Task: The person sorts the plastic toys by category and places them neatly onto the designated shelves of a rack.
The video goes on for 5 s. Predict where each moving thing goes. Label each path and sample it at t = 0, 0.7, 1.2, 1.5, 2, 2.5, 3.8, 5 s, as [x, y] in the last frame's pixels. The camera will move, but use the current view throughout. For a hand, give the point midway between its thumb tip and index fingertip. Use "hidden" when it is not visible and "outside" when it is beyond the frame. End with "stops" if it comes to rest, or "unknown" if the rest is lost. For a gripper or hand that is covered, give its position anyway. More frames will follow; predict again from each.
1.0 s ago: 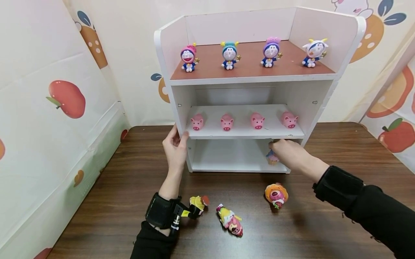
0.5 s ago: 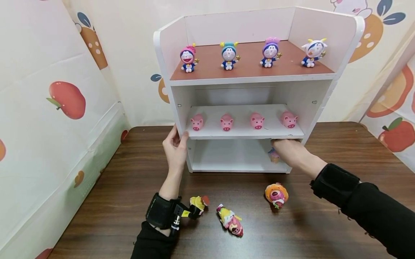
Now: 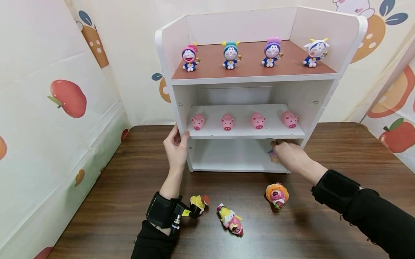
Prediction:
right hand: [278, 149] [280, 157] [279, 188] [278, 196] [277, 199] [277, 198] [282, 195] [281, 194]

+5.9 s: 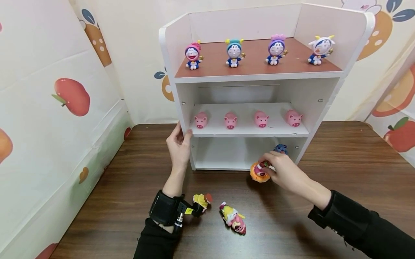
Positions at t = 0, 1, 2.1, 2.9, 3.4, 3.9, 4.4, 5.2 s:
orange donut bear figurine: [261, 171] [256, 153] stops
left hand: [186, 123] [186, 123] [186, 123] [186, 123] [186, 123] [186, 123] [186, 123] [200, 140]
right hand: [263, 168] [258, 150] [258, 149] [293, 143] [321, 121] [316, 116] stops

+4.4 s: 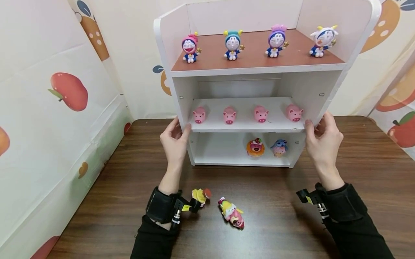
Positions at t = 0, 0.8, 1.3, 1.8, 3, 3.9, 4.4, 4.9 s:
pink and yellow sundae bear figurine: [231, 213] [231, 213] [231, 213] [238, 220] [239, 214] [235, 173] [229, 157] [228, 147]
left hand: [184, 119] [198, 136] [240, 189] [240, 217] [237, 215] [242, 176] [234, 156] [230, 145]

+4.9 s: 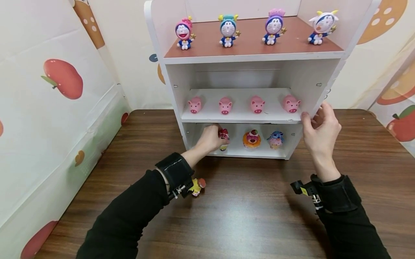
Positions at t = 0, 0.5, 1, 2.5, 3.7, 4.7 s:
left hand: [226, 137] [229, 130] [230, 133] [225, 143] [197, 187] [198, 183]

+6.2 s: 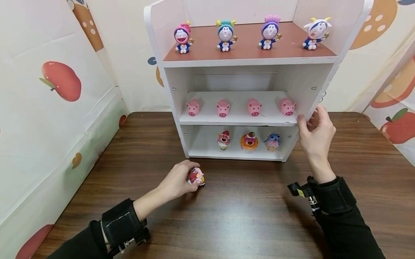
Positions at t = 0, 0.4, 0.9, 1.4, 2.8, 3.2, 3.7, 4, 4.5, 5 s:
yellow and pink dessert figurine with brown base: [196, 177] [202, 177] [203, 175] [204, 175] [204, 143] [203, 141] [204, 141] [204, 141] [202, 141] [200, 140]
left hand: [197, 177] [204, 177] [206, 176] [205, 177] [202, 147] [202, 145] [202, 144] [202, 141] [209, 144] [208, 151]
right hand: [307, 107] [307, 107] [307, 106] [307, 106] [307, 106] [307, 106] [307, 106] [307, 106] [306, 109] [305, 126]

